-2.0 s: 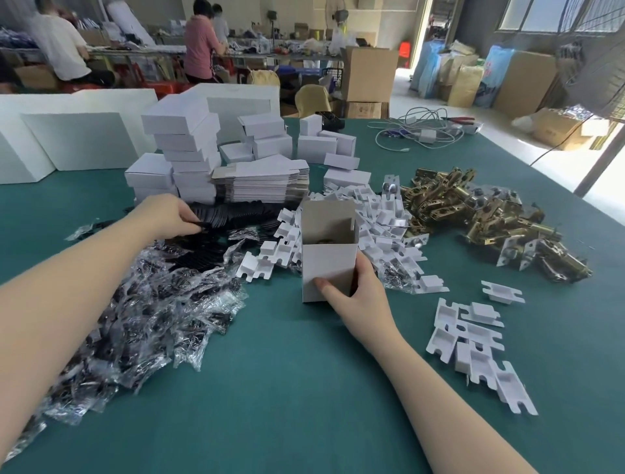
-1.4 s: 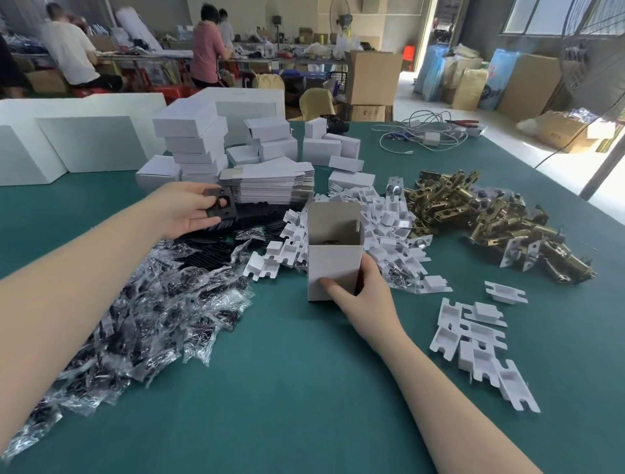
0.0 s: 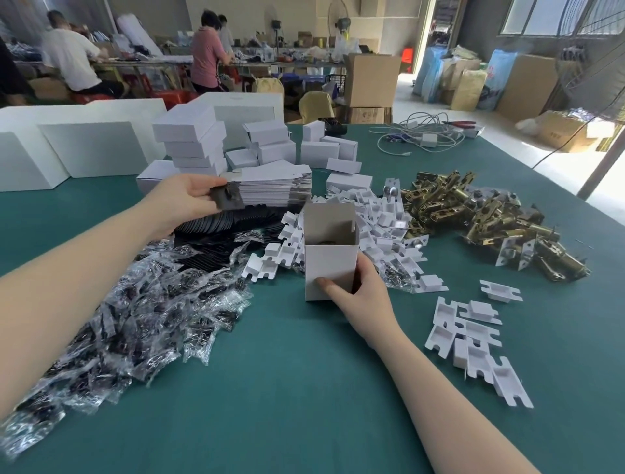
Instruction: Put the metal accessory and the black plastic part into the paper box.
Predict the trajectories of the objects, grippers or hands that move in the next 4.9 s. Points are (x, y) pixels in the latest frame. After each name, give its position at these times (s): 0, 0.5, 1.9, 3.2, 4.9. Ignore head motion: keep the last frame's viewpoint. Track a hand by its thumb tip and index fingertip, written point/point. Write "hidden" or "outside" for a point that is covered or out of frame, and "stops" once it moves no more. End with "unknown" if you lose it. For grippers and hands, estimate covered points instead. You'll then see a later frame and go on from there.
black strike plate: (228, 196) (330, 181) hidden hidden hidden
left hand: (220, 212)/(228, 183) (326, 194)/(323, 179) (310, 235)/(305, 213) (313, 253)/(321, 243) (324, 288)/(316, 257)
right hand: (321, 280)/(335, 254) (321, 280)/(335, 258) (330, 270)/(349, 236) (343, 257)/(344, 251) (334, 283)/(335, 258)

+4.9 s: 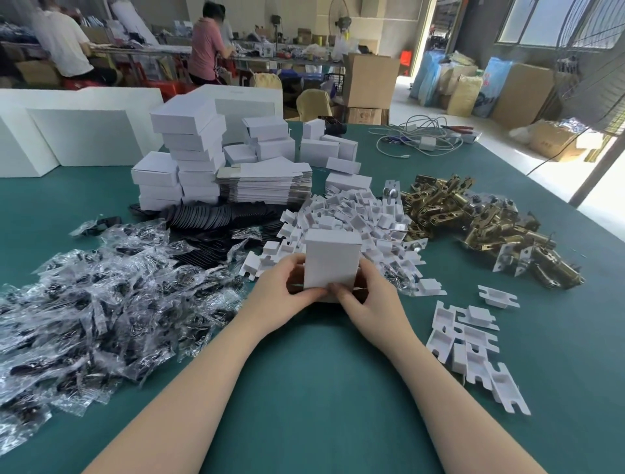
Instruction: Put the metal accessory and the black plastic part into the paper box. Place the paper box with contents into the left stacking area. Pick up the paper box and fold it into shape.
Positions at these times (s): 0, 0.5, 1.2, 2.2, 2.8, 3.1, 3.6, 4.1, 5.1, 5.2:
white paper box: (331, 262) (154, 69) (132, 142) (330, 278) (329, 272) (333, 271) (338, 284) (331, 272) stops
left hand: (323, 289)/(316, 257) (146, 106)/(159, 107) (115, 143)/(111, 142) (326, 297)/(325, 265) (325, 295)/(326, 260) (330, 305)/(327, 266) (346, 312)/(323, 246) (323, 267)/(304, 255) (230, 233)/(223, 245) (215, 211)/(219, 223)
right hand: (333, 284)/(336, 259) (337, 274)/(342, 256) (334, 276)/(334, 266) (329, 253)/(320, 245) (342, 211)/(325, 205) (344, 204)/(339, 223) (346, 214)/(361, 257) (333, 232)/(340, 217) (374, 244)/(354, 275) (373, 245)/(354, 279)

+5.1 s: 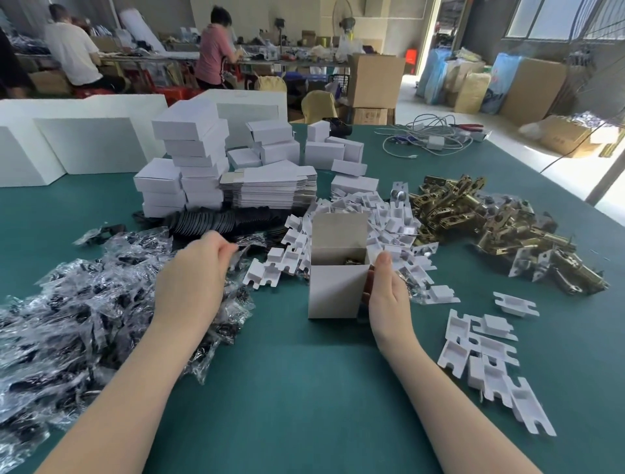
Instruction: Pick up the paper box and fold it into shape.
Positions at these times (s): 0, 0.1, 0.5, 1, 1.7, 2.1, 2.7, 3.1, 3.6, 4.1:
small clear bag of hardware: (234, 254) (231, 251) (320, 208) hidden hidden hidden hidden hidden hidden hidden
left hand: (232, 241)/(225, 254) (216, 219)/(221, 231) (322, 218)/(326, 198) (349, 238)/(356, 235) (317, 251)/(312, 233) (316, 257)/(313, 232) (315, 258)/(320, 252) (319, 253)/(321, 246) (317, 259)/(320, 248) (325, 273)/(324, 265)
right hand: (383, 252)/(362, 283) (381, 252)/(362, 286) (381, 251)/(360, 286) (379, 250)/(359, 270) (354, 248)/(365, 225) (348, 258)/(349, 251) (348, 259)/(348, 256) (347, 256)/(348, 253) (347, 261)/(351, 258) (342, 281)/(347, 274)

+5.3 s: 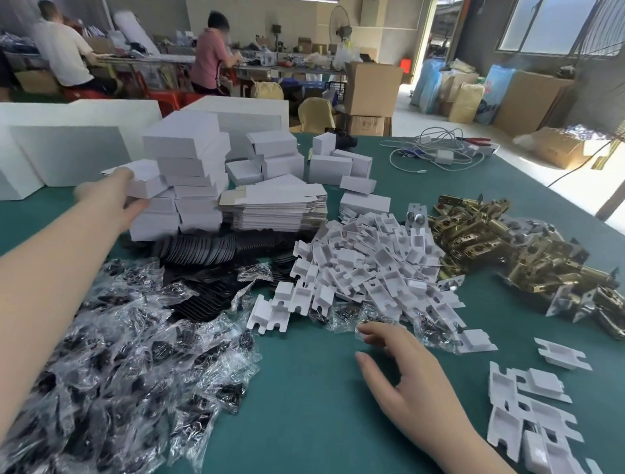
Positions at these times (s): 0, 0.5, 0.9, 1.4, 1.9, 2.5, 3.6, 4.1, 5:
white paper box: (274, 185) (274, 185) (282, 185) (361, 274) (354, 280) (324, 297) (354, 296) (341, 296) (361, 324)
left hand: (133, 171)/(115, 179) (248, 155)/(256, 120) (240, 188)/(258, 181) (336, 296)/(346, 268) (342, 307)/(332, 279) (330, 311)/(338, 295) (333, 343)/(327, 274) (323, 306)/(314, 284) (334, 302)/(333, 298)
right hand: (356, 360)/(355, 333) (358, 359)/(353, 334) (362, 354)/(354, 332) (384, 289)/(389, 279) (378, 323)/(395, 292) (338, 351)/(357, 299) (384, 329)/(379, 290) (350, 347)/(344, 309) (391, 301)/(393, 344)

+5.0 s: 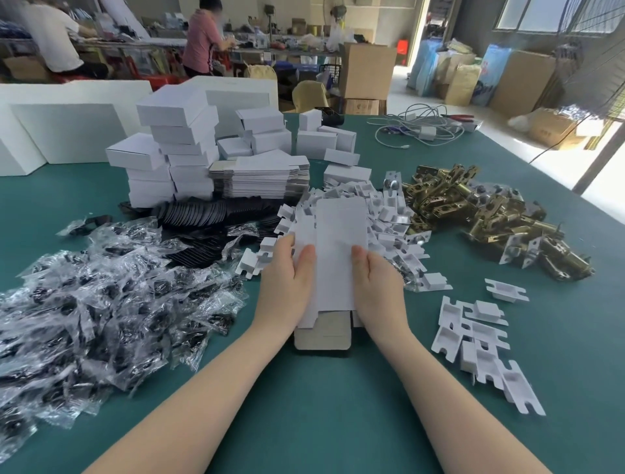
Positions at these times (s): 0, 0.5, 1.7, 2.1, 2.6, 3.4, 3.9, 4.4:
white paper box: (332, 264) (319, 252) (326, 260) (321, 253) (330, 255) (328, 228) stops
left hand: (309, 246)/(309, 244) (307, 250)/(296, 227) (321, 273)/(317, 259) (301, 257)/(307, 244) (315, 261)/(324, 255) (316, 267)/(310, 232) (315, 271)/(312, 235) (322, 267)/(317, 237)
right hand: (357, 244)/(359, 279) (339, 264)/(344, 233) (341, 269)/(349, 261) (326, 289)/(326, 276) (351, 252)/(347, 265) (348, 259)/(354, 236) (346, 262)/(352, 236) (353, 254)/(361, 243)

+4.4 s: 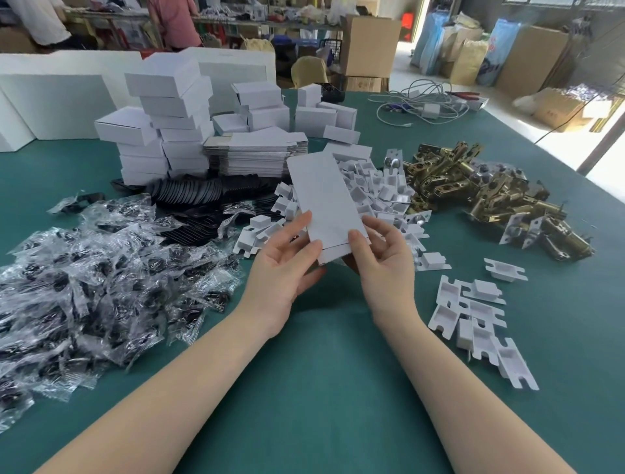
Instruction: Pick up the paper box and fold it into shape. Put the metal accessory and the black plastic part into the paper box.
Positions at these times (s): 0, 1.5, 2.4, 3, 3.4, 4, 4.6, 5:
white paper box: (326, 206) (297, 225) (332, 240) stops
brass door latch: hidden hidden hidden hidden (537, 175) (336, 183) hidden hidden
white plastic latch insert: (434, 261) (434, 261) (434, 261) (434, 261) (434, 261) (434, 261) (434, 261) (419, 200)
left hand: (319, 245)/(313, 214) (308, 232)/(297, 223) (323, 258)/(311, 237) stops
right hand: (351, 232)/(359, 221) (308, 254)/(330, 227) (510, 219)/(492, 209) (477, 226)/(481, 215) (543, 151)/(551, 166) (354, 152)/(350, 146) (429, 244)/(404, 226) (414, 205)/(408, 188)

